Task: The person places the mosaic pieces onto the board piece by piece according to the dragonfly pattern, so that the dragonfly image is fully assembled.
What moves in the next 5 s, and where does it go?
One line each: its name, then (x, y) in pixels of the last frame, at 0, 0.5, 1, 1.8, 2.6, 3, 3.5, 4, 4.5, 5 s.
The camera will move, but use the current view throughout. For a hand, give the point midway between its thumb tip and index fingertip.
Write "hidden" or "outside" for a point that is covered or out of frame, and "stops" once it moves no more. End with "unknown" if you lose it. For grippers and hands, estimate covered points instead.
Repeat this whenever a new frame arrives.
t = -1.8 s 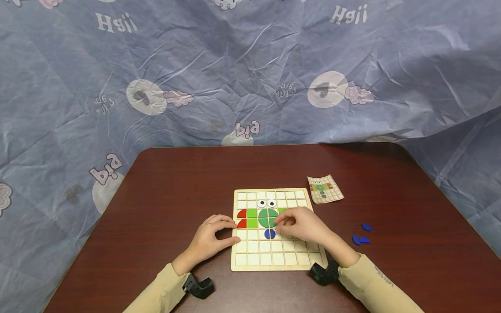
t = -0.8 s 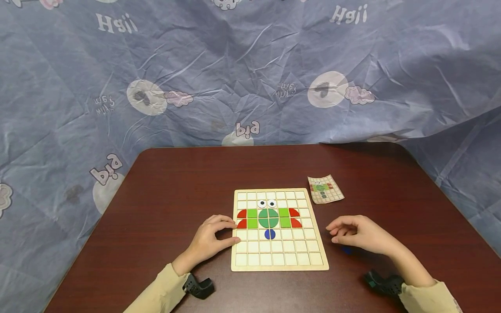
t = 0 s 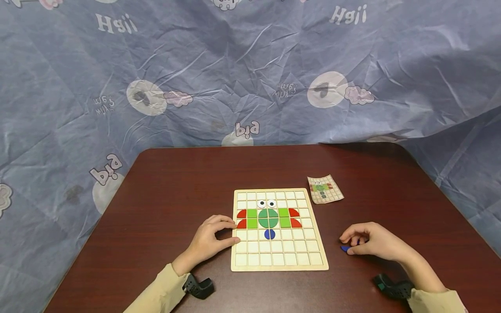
blue semicircle mosaic piece: (345, 249) (342, 246) (336, 244) (287, 240) (267, 245) stops
right hand: (351, 247) (348, 247) (340, 245) (293, 241) (273, 243) (273, 245) (273, 246) (295, 239) (336, 227) (363, 222)

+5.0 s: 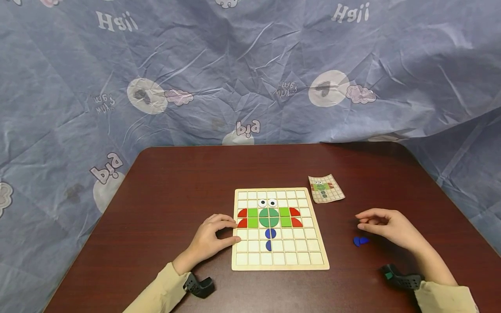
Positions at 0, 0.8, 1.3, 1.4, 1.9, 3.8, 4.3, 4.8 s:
blue semicircle mosaic piece: hidden (367, 225) (365, 225) (363, 224) (348, 216) (276, 245) stops
right hand: (364, 221) (373, 223) (369, 225) (367, 224) (352, 216) (280, 243) stops

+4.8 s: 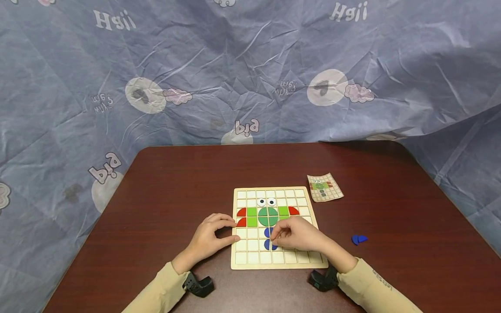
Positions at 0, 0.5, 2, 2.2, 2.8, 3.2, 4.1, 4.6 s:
right hand: (278, 243) (279, 244) (296, 235) (316, 231) (359, 235) (367, 237) (365, 238) (360, 237)

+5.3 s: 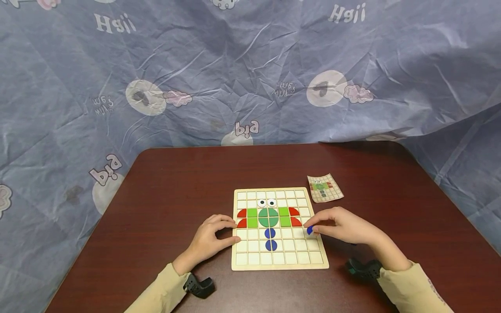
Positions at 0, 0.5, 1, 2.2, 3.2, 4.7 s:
blue semicircle mosaic piece: (310, 230) (282, 245) hidden (270, 259) stops
right hand: (315, 230) (288, 243) unknown

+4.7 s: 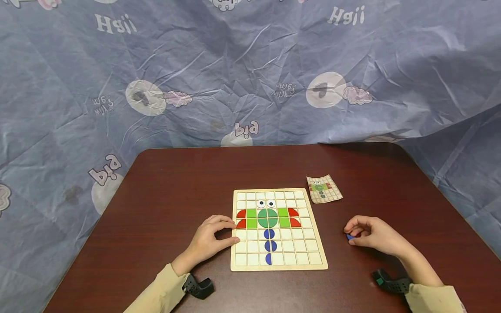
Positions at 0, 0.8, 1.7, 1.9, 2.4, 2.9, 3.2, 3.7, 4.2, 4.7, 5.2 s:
blue semicircle mosaic piece: (351, 237) (347, 234) (303, 227) (293, 233) (280, 250) (278, 257) stops
right hand: (354, 238) (352, 235) (310, 227) (300, 233) (285, 248) (281, 257) (279, 258) (281, 259) (281, 258) (280, 257) (283, 254)

